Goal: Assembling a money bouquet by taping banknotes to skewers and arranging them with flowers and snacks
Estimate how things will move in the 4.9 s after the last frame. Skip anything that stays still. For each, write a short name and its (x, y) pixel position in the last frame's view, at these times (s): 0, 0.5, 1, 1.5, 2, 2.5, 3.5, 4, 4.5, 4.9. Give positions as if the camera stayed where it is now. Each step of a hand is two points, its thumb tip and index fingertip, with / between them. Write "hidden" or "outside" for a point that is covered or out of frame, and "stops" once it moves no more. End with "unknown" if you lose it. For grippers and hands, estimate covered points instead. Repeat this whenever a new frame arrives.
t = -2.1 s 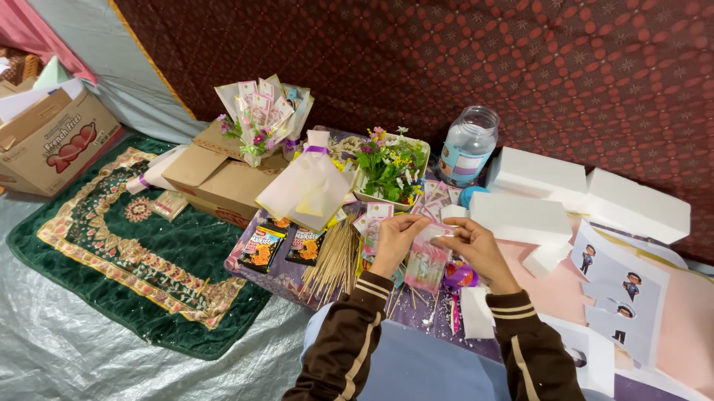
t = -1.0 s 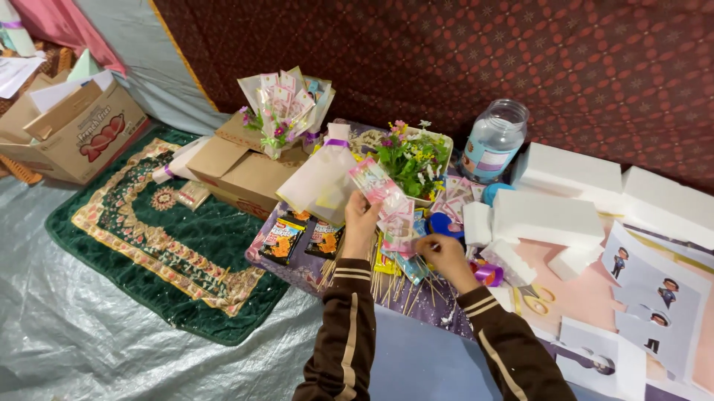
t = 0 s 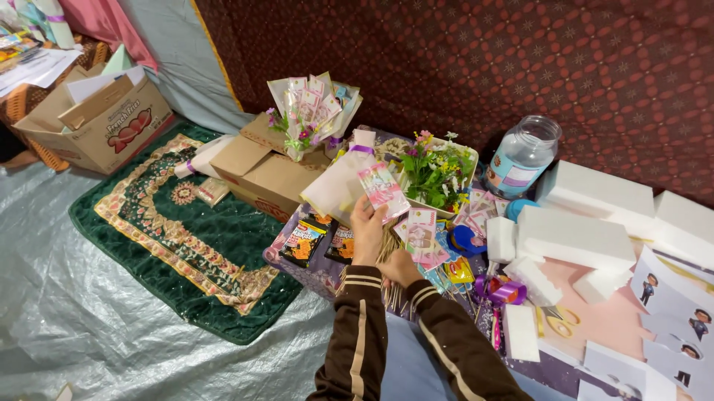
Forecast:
pink banknote in clear sleeve: (383, 190) (382, 189) (420, 195) (484, 212) (478, 216) (475, 223) (435, 204) (464, 219) (483, 235) (483, 249)
bamboo skewer: (388, 252) (400, 245) (489, 259) (486, 228) (479, 226) (475, 227) (437, 211) (465, 223) (482, 238) hidden
blue tape dispenser: (465, 241) (465, 241) (465, 241) (465, 241) (465, 241) (465, 241) (465, 241) (487, 223) (522, 220) (521, 231)
left hand: (387, 206)/(371, 190) (384, 207)/(375, 194) (424, 220)/(414, 197) (482, 239)/(481, 209) (484, 228)/(482, 228) (478, 229)/(476, 224) (439, 205)/(436, 200) (467, 223)/(463, 220) (484, 242)/(482, 236) (490, 258)/(491, 257)
right hand: (375, 267)/(385, 280) (416, 256)/(411, 237) (490, 231)/(486, 224) (491, 233)/(500, 220) (482, 241)/(485, 237) (475, 254)/(486, 239) (491, 251)/(493, 239) (485, 245)/(487, 230) (498, 237)/(499, 227) (521, 223)/(509, 236)

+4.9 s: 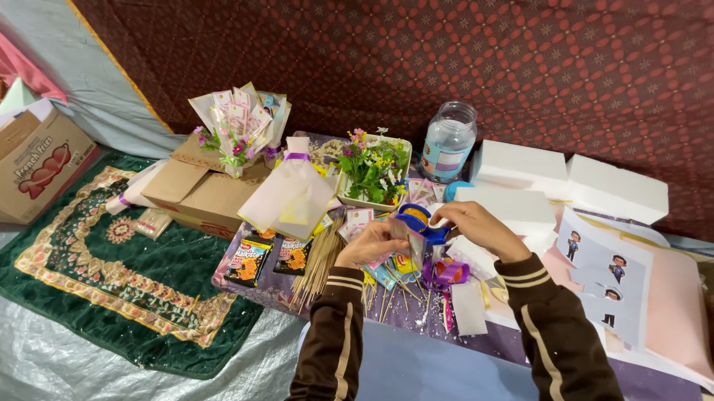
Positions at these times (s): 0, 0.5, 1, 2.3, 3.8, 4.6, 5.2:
pink banknote in clear sleeve: (408, 241) (404, 237) (409, 239) (414, 226) (418, 228) (421, 215) (424, 220)
blue tape dispenser: (422, 222) (419, 223) (388, 215) stops
left hand: (416, 248)/(416, 248) (413, 244)/(419, 242) (413, 242)/(418, 239) (417, 240)/(414, 234) (417, 235)/(413, 232) (423, 233)/(420, 226) (424, 240)/(422, 232)
right hand: (439, 210)/(432, 224) (435, 226)/(439, 232) (452, 230)/(457, 239) (421, 222)/(407, 181) (415, 220)/(432, 174) (453, 186)/(442, 192) (436, 223)/(440, 230)

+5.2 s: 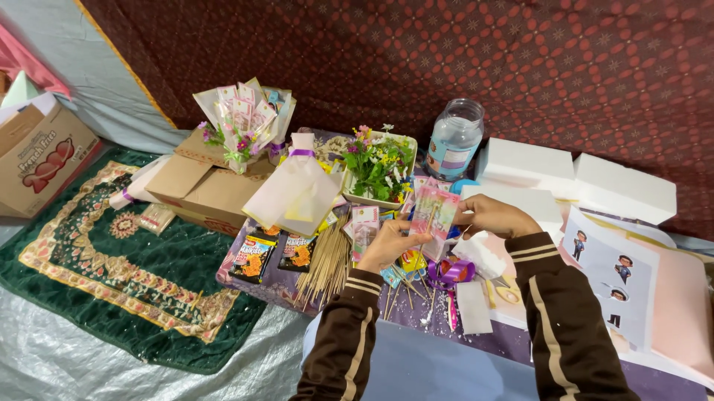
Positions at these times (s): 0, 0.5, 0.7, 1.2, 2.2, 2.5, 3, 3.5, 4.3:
pink banknote in clear sleeve: (433, 217) (432, 215) (426, 211) (425, 210) (425, 211) (426, 211) (428, 211) (442, 199) (435, 190)
bamboo skewer: (433, 219) (432, 217) (426, 214) (425, 213) (424, 213) (426, 214) (428, 213) (442, 201) (435, 196)
left hand: (433, 238)/(430, 229) (433, 239)/(430, 231) (433, 235)/(429, 229) (432, 228)/(427, 222) (431, 230)/(424, 224) (427, 229)/(421, 221) (431, 231)/(424, 221) (434, 235)/(431, 229) (423, 227)/(422, 226)
right hand: (445, 220)/(449, 227) (457, 218)/(459, 226) (465, 224)/(465, 227) (456, 230)/(453, 228) (429, 219)/(426, 173) (420, 215)/(442, 168) (426, 215)/(461, 171) (436, 199)/(475, 155) (464, 183)/(455, 185)

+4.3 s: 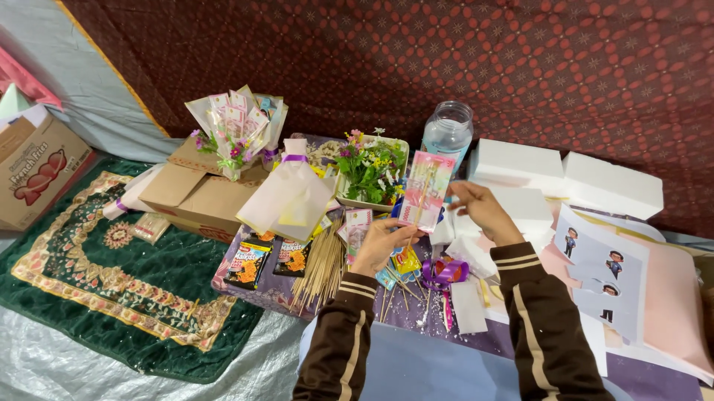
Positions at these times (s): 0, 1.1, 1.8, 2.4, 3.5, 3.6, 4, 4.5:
pink banknote in clear sleeve: (426, 192) (436, 204) (429, 193) (417, 187) (416, 184) (415, 184) (418, 186) (444, 194)
bamboo skewer: (426, 197) (433, 208) (426, 198) (416, 193) (413, 189) (412, 189) (416, 191) (442, 198)
left hand: (415, 229)/(414, 227) (418, 238)/(418, 232) (418, 231)/(416, 228) (411, 224)/(409, 224) (412, 224)/(408, 220) (409, 225)/(405, 219) (403, 218)/(404, 227) (416, 232)/(417, 229)
right hand: (454, 184)/(446, 186) (450, 223)/(451, 230) (447, 225)/(449, 226) (464, 216)/(465, 196) (404, 220)/(411, 185) (404, 217)/(420, 181) (409, 214)/(435, 198) (442, 186)/(449, 185)

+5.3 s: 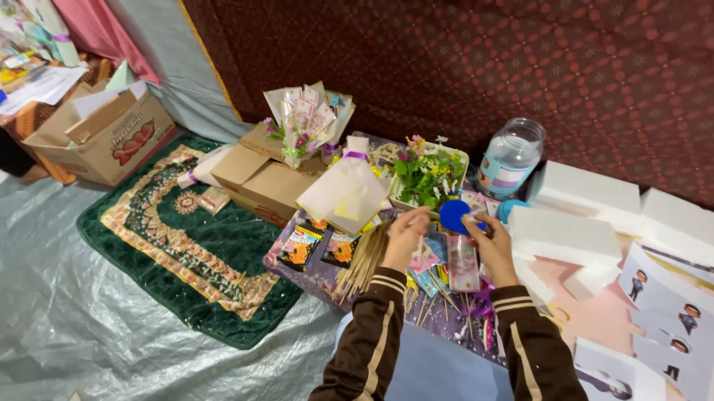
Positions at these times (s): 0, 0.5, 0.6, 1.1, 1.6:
blue tape dispenser: (456, 217) (445, 244) stops
white paper-wrapped bouquet with purple ribbon: (344, 192) (344, 192) (354, 185) (376, 161) (400, 134)
left hand: (425, 216)/(428, 206) (393, 190)/(391, 185) (384, 176)/(383, 167) (373, 148)/(371, 139) (387, 165)/(367, 141)
right hand: (468, 222)/(479, 216) (426, 203)/(428, 190) (400, 198)/(401, 178) (399, 157)/(401, 159) (424, 128)/(428, 135)

